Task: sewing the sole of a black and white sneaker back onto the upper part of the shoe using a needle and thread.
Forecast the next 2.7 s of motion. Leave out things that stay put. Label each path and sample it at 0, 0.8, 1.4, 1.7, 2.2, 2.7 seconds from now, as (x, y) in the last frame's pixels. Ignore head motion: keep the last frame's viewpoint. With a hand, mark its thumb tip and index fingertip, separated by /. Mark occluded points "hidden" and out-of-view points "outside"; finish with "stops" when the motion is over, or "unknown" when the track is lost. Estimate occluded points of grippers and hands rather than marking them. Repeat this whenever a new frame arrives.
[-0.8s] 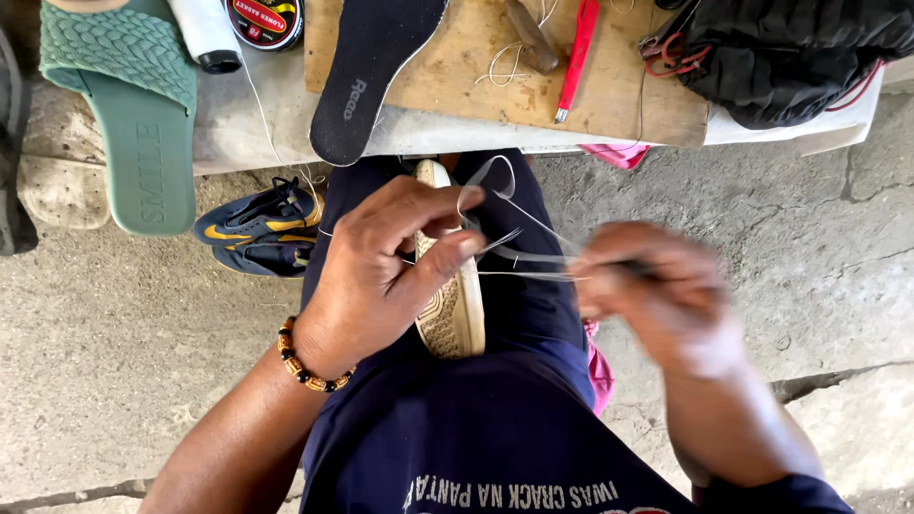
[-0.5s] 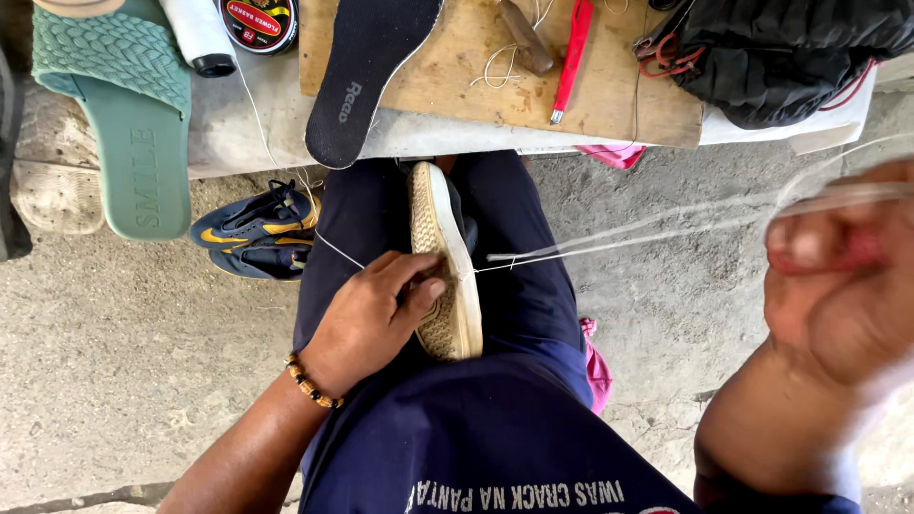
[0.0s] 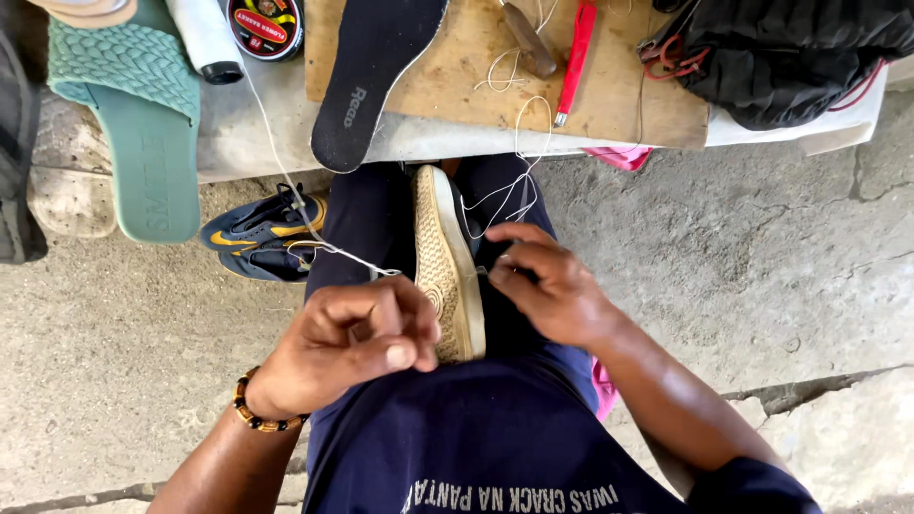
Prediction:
sewing awl with dark handle: (520, 271) (536, 316) (500, 289) (498, 293) (513, 276) (514, 277)
white sewing thread: (486, 228) (504, 213) stops
left hand: (421, 347)/(393, 366) (439, 310)/(433, 291) (421, 288)/(398, 284) (377, 285)/(353, 294) (426, 295)/(404, 302) (424, 292)/(413, 226)
right hand: (487, 277)/(483, 265) (553, 286)/(546, 315) (450, 300)/(488, 289) (451, 301)/(489, 298) (473, 292)/(481, 263) (479, 280)/(502, 282)

